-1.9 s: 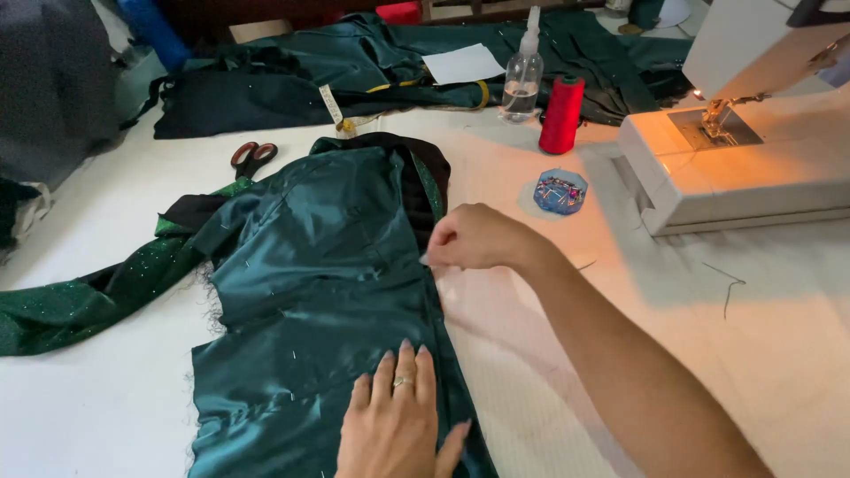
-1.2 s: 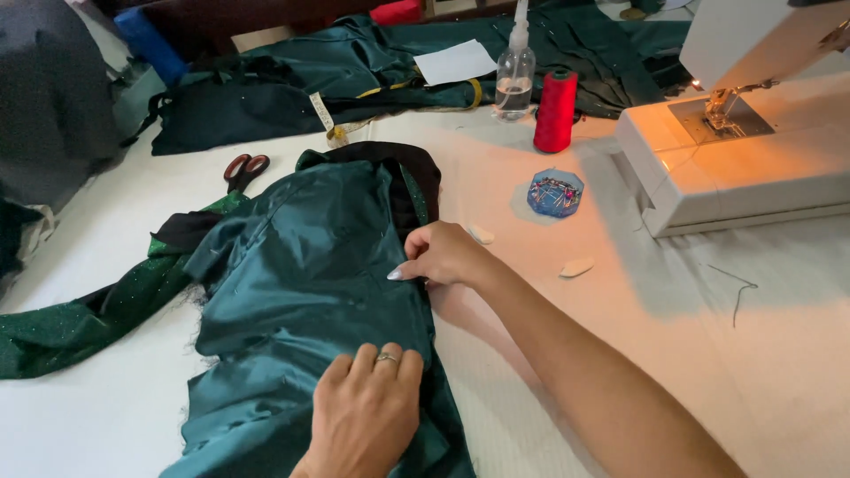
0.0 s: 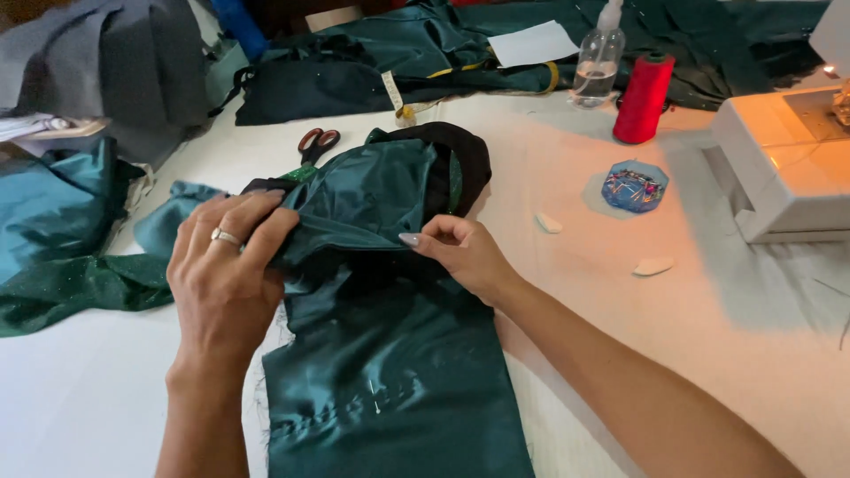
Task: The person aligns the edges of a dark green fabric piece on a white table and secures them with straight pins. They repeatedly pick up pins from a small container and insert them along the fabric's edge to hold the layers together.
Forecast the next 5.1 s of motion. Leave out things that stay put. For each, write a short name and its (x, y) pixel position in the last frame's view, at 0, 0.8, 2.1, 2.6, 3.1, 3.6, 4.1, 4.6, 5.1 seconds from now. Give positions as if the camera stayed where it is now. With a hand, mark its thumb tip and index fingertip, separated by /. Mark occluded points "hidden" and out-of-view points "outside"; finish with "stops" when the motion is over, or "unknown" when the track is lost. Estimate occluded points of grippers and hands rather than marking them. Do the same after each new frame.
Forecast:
dark green satin garment piece: (365, 272) (388, 271) (383, 264) (381, 262) (377, 268) (375, 262) (369, 272) stops
left hand: (261, 236)/(291, 216) (453, 385)/(464, 329) (438, 333)/(460, 339) (426, 337)/(459, 332) (440, 334)/(461, 332) (442, 336)/(469, 328) (444, 335)/(458, 338) (453, 336)/(463, 337) (441, 334)/(468, 332)
right hand: (410, 235)/(413, 245) (462, 250)/(477, 255) (533, 209)/(526, 201) (501, 225)/(501, 236) (492, 247)/(487, 254) (670, 163)/(638, 166) (636, 180)/(630, 181) (637, 177)/(629, 181) (583, 203)/(586, 204)

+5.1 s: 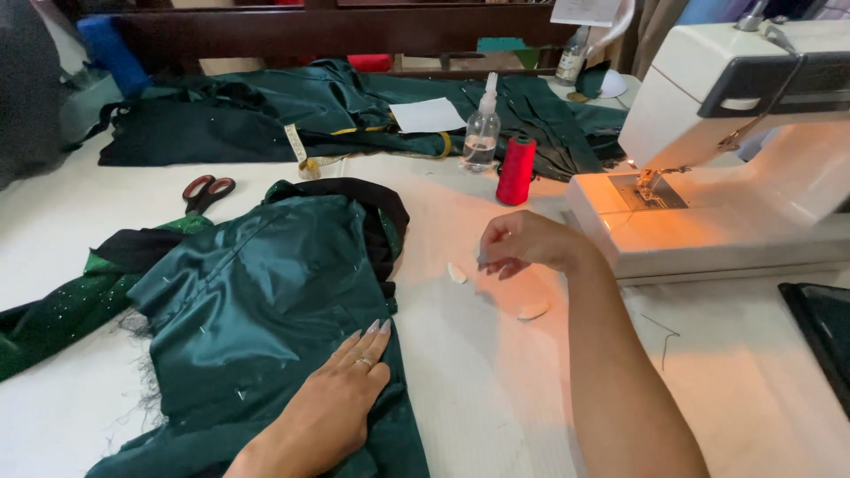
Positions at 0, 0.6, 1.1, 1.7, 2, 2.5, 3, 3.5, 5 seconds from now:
dark green satin garment piece: (266, 325) (266, 325) (266, 325) (266, 325) (266, 325) (266, 325) (275, 342) stops
straight pin: (481, 262) (435, 318) (424, 318) (400, 308) (390, 317) (393, 317) (404, 337) (395, 337) (392, 324)
left hand: (350, 392)/(378, 386) (348, 396)/(375, 388) (350, 401)/(379, 382) (357, 400)/(378, 392) (366, 406)/(383, 395) (355, 408)/(376, 401) (355, 406)/(379, 401) (368, 403)/(384, 386) (371, 428)/(384, 359)
right hand: (479, 257)/(481, 257) (448, 330)/(438, 318) (427, 314)/(426, 317) (402, 309)/(399, 300) (390, 315)/(385, 311) (398, 318)/(394, 317) (409, 334)/(409, 334) (404, 337)/(412, 339) (402, 319)/(407, 330)

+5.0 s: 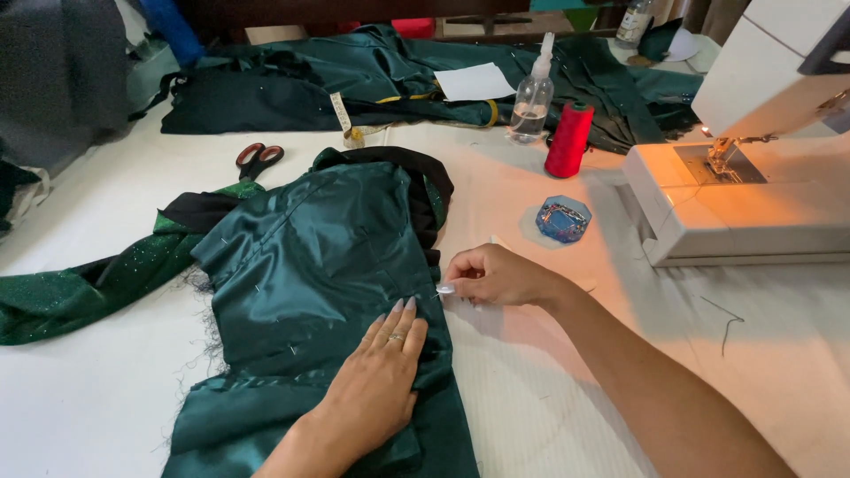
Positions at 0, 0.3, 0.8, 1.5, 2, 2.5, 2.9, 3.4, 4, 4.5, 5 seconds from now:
dark green satin garment piece: (325, 300) (325, 301) (326, 301) (324, 303) (322, 306) (319, 312) (323, 310) (321, 301) (319, 284) stops
left hand: (410, 390)/(424, 326) (409, 390)/(424, 326) (409, 386)/(425, 327) (410, 387)/(424, 324) (412, 386)/(425, 324) (418, 387)/(422, 323) (405, 370)/(424, 328) (393, 367)/(438, 328) (416, 388)/(427, 339) (424, 385)/(430, 337) (430, 404)/(432, 338)
right hand: (443, 288)/(448, 299) (438, 286)/(445, 296) (431, 288)/(448, 296) (431, 294)/(439, 293) (432, 299)/(441, 297) (433, 298)/(434, 298) (454, 279)/(459, 282) (430, 297)/(430, 298) (588, 201)/(582, 207) (582, 221)/(572, 231) (565, 214)/(561, 218)

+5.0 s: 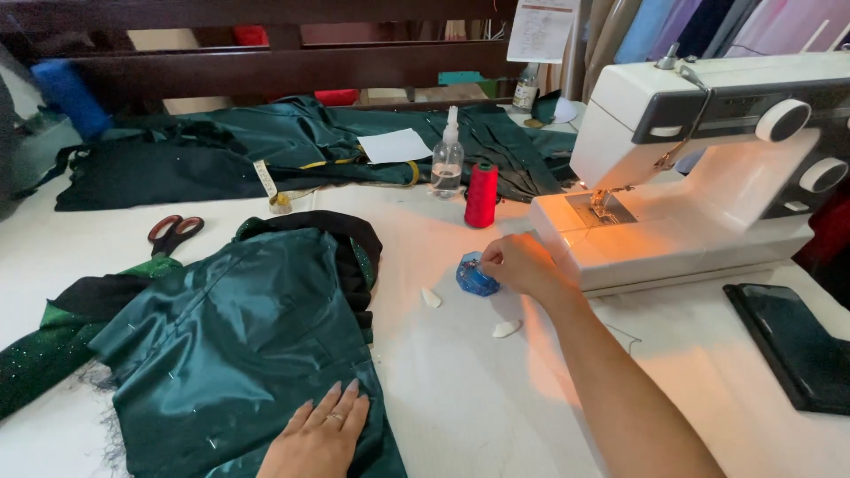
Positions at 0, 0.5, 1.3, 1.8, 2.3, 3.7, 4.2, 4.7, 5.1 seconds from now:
dark green satin garment piece: (244, 361) (244, 361) (244, 361) (244, 361) (244, 361) (266, 391) stops
straight pin: hidden hidden (477, 252) (473, 249) (473, 256) (349, 362) stops
left hand: (372, 477)/(371, 403) (365, 461)/(370, 400) (357, 465)/(369, 400) (360, 464)/(371, 400) (354, 458)/(372, 401) outside (357, 461)/(369, 432) outside/(396, 461) outside/(397, 444)
right hand: (485, 264)/(483, 268) (483, 265)/(480, 268) (488, 259)/(478, 254) (485, 261)/(477, 247) (482, 255)/(477, 257) (360, 364)/(346, 356) stops

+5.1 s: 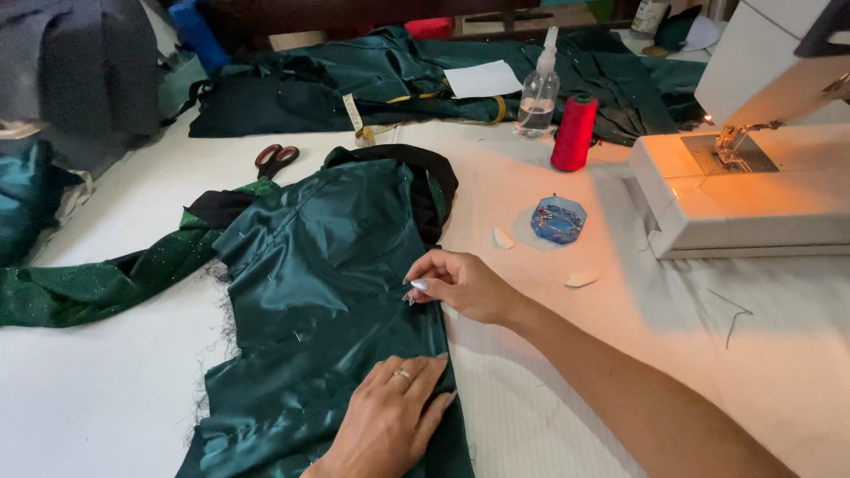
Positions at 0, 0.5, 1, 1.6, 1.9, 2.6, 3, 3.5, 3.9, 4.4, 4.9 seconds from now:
dark green satin garment piece: (335, 300) (330, 296) (322, 272) (312, 282) (311, 291) stops
straight pin: (408, 283) (408, 284) (406, 285) (405, 282) (401, 283) (425, 288) (434, 303) (431, 315) (431, 325) (435, 339) (434, 337)
left hand: (451, 397)/(446, 361) (453, 373)/(444, 368) (436, 352)/(439, 354) (434, 349)/(437, 345) (430, 351)/(439, 332) (427, 354)/(441, 324) (428, 356)/(423, 299) (427, 357)/(428, 302) (433, 357)/(428, 308) (433, 358)/(427, 319) (434, 360)/(411, 346)
right hand: (416, 282)/(408, 281) (415, 281)/(407, 283) (413, 282)/(406, 283) (412, 278)/(405, 279) (408, 279)/(400, 280) (452, 271)/(446, 267) (442, 304)/(440, 304) (437, 318)/(436, 319) (436, 326)/(436, 329) (439, 335)/(445, 338) (437, 335)/(447, 336)

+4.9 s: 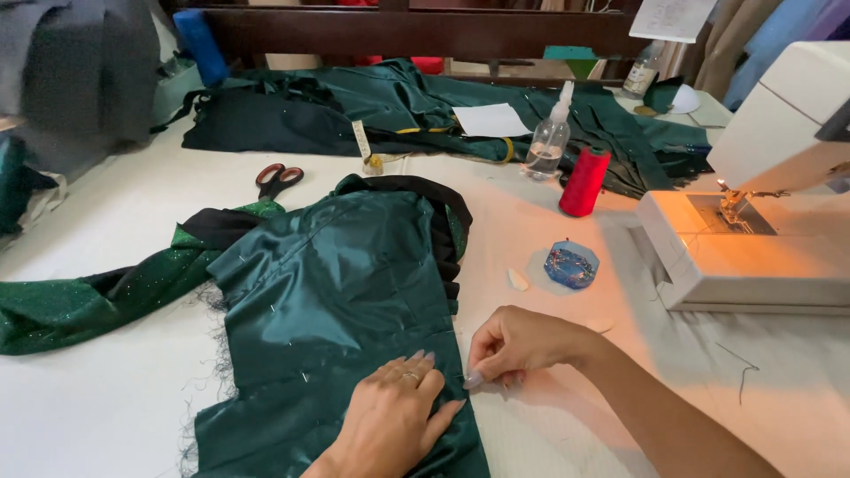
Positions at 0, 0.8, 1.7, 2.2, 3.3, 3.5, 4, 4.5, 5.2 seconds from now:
straight pin: (462, 384) (463, 382) (449, 386) (462, 373) (459, 364) hidden hidden hidden hidden
left hand: (458, 408)/(432, 391) (458, 406)/(436, 382) (459, 401)/(435, 377) (462, 404)/(453, 375) (460, 405)/(461, 356) (458, 408)/(460, 360) (461, 419)/(469, 376) (452, 415)/(467, 378) (480, 477)/(469, 383)
right hand: (468, 382)/(477, 383) (469, 377)/(476, 378) (455, 381)/(463, 384) (469, 369)/(480, 366) (465, 363)/(503, 346) (467, 361)/(508, 342) (467, 338)/(491, 348) (470, 321)/(496, 350) (590, 252)/(584, 260)

